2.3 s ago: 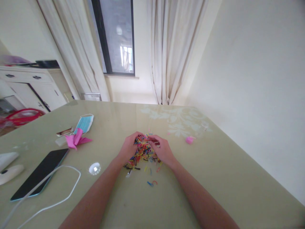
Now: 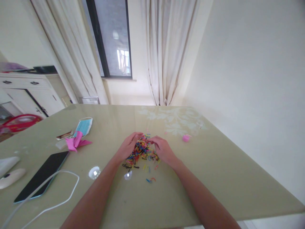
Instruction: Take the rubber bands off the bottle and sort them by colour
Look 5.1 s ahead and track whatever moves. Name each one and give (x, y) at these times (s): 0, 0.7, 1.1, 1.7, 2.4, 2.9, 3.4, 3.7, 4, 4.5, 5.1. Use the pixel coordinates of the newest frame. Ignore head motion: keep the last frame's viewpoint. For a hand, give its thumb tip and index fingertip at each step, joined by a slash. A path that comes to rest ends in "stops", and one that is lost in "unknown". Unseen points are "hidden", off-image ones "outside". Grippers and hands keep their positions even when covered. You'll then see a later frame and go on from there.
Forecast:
pile of multicoloured rubber bands: (142, 151) (141, 150) (142, 150) (144, 148) (144, 146) (143, 147) (146, 147) (143, 144) (144, 143) (138, 141) (138, 142)
small pink object: (186, 138) (186, 138) (186, 138) (186, 138) (186, 138) (186, 138) (186, 138) (186, 138) (186, 138) (189, 140) (192, 143)
blue rubber band: (149, 181) hidden hidden hidden (151, 172) (150, 172) (150, 172) (150, 172) (150, 172) hidden hidden
left hand: (139, 135)/(143, 135) (142, 139)/(140, 138) (142, 140)/(142, 138) (141, 143)/(142, 140) (147, 149)/(147, 142) (142, 140)/(142, 135) (145, 149)/(145, 141) (143, 141)/(144, 140) (145, 147)/(146, 140) (149, 150)/(153, 143) (149, 148)/(149, 141)
right hand: (153, 142)/(145, 141) (120, 199)/(125, 190) (127, 175)/(131, 176) (129, 177)/(131, 174) (150, 181)/(148, 176) (150, 176)/(149, 175) (151, 165)/(149, 152) (146, 148)/(145, 148) (153, 138)/(149, 135) (182, 137)/(178, 135) (175, 136)/(170, 134)

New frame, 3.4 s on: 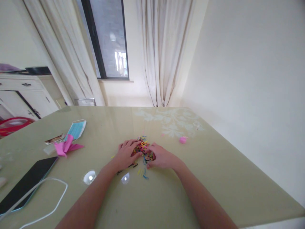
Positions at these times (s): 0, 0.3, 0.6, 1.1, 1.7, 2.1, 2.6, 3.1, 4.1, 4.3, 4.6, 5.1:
pile of multicoloured rubber bands: (142, 150) (139, 147) (139, 146) (134, 144) (133, 145) (129, 146) stops
small pink object: (183, 140) (183, 140) (183, 140) (186, 142) (189, 145) stops
pink rubber band: (163, 135) (163, 135) (163, 135) (163, 135) (167, 134) (160, 136) (151, 139) (157, 143) (154, 145) (154, 145) (155, 146) (165, 137)
left hand: (141, 152)/(141, 144) (139, 143)/(140, 142) (141, 150)/(142, 142) (145, 153)/(150, 145) (145, 151)/(145, 144) (153, 159)/(151, 155) (142, 146)/(142, 145) (143, 145)/(146, 144) (151, 147)/(152, 147) (151, 148)/(152, 147) (151, 149)/(153, 148) (149, 153)/(153, 148)
right hand: (147, 169)/(145, 155) (142, 151)/(141, 151) (149, 140)/(146, 138) (179, 139)/(176, 137) (172, 138)/(167, 136) (154, 142)/(150, 143) (153, 140)/(150, 139) (157, 141)/(156, 140) (154, 147)/(153, 147) (154, 148)/(153, 149) (154, 148)/(155, 149) (165, 138)/(165, 139)

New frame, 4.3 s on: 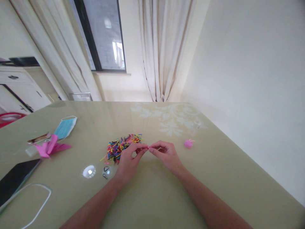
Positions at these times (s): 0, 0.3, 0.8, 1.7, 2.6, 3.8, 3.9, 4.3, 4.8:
pink rubber band: (148, 147) (149, 148) (160, 138) (161, 140) hidden hidden hidden hidden (161, 140)
orange rubber band: hidden hidden hidden (146, 149) (160, 142) hidden hidden (162, 150) (162, 150)
orange rubber band: hidden hidden hidden hidden hidden (151, 149) (154, 144) (164, 140) (163, 147)
left hand: (146, 148)/(147, 147) (146, 149)/(148, 148) (145, 153)/(149, 147) (143, 149)/(144, 150) (142, 147)/(145, 147) (149, 150)/(151, 149) (148, 150)/(149, 149) (139, 149)/(141, 150) (138, 143)/(141, 143)
right hand: (149, 149)/(149, 149) (149, 149)/(150, 149) (162, 137)/(162, 138) (162, 141)/(162, 139) (162, 141)/(161, 143) (153, 149)/(151, 149) (157, 146)/(155, 146) (167, 140)/(163, 140) (166, 145)/(163, 149)

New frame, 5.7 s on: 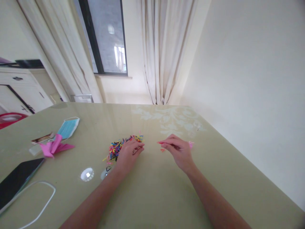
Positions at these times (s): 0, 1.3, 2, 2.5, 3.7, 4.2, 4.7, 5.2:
orange rubber band: (160, 143) hidden hidden (163, 149) stops
black rubber band: hidden (151, 152) (160, 154) (164, 163) stops
orange rubber band: hidden hidden hidden hidden (151, 152) (151, 150) (153, 147) (164, 140)
left hand: (143, 149)/(145, 146) (151, 153)/(152, 151) (140, 149)/(142, 150) (137, 145)/(141, 146) (153, 154)/(152, 148) (152, 151)/(151, 149) (150, 148)/(148, 149) (148, 146)/(145, 147)
right hand: (161, 144)/(159, 143) (152, 153)/(150, 152) (161, 153)/(161, 152) (167, 165)/(166, 163) (151, 151)/(152, 149) (150, 153)/(152, 147) (153, 149)/(155, 147) (165, 141)/(165, 140)

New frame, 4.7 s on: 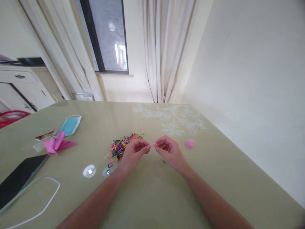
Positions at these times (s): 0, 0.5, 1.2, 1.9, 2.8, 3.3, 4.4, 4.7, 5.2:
orange rubber band: (154, 145) (165, 138) (164, 148) hidden (164, 149) stops
pink rubber band: (150, 147) (148, 145) (149, 146) (155, 148) (164, 139) stops
yellow rubber band: hidden hidden hidden hidden hidden hidden (152, 148) (153, 148) (169, 136)
left hand: (152, 146)/(149, 147) (150, 144)/(147, 145) (151, 145)/(148, 146) (154, 150)/(153, 149) (138, 144)/(142, 144) (137, 139)/(140, 137) (152, 147)/(150, 145) (151, 146)/(150, 145) (141, 148)/(145, 147)
right hand: (154, 147)/(156, 145) (167, 139)/(166, 138) (165, 147)/(166, 149) (156, 148)/(155, 148) (164, 137)/(163, 137) (162, 138)/(161, 138) (155, 152)/(153, 147) (156, 150)/(153, 147) (172, 136)/(170, 135)

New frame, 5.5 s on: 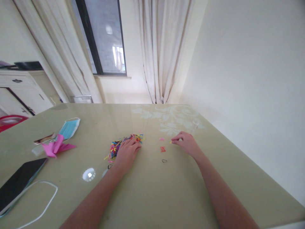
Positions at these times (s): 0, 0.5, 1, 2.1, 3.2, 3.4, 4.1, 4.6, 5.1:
yellow rubber band: hidden hidden (150, 150) (168, 135) (175, 142) (175, 142) (175, 142) (175, 142) hidden
yellow rubber band: hidden hidden hidden hidden (146, 146) (149, 149) (162, 137) (172, 136) (175, 141)
left hand: (139, 147)/(141, 149) (140, 143)/(143, 143) (151, 152)/(150, 145) (137, 146)/(141, 146) (145, 144)/(145, 144) (147, 147)/(149, 146) (141, 143)/(142, 144) (138, 144)/(140, 140) (140, 143)/(141, 140)
right hand: (173, 141)/(172, 141) (176, 141)/(174, 141) (152, 151)/(150, 149) (171, 134)/(171, 136) (150, 149)/(150, 141) (150, 149)/(149, 147) (166, 138)/(165, 143) (173, 135)/(173, 136) (176, 140)/(175, 140)

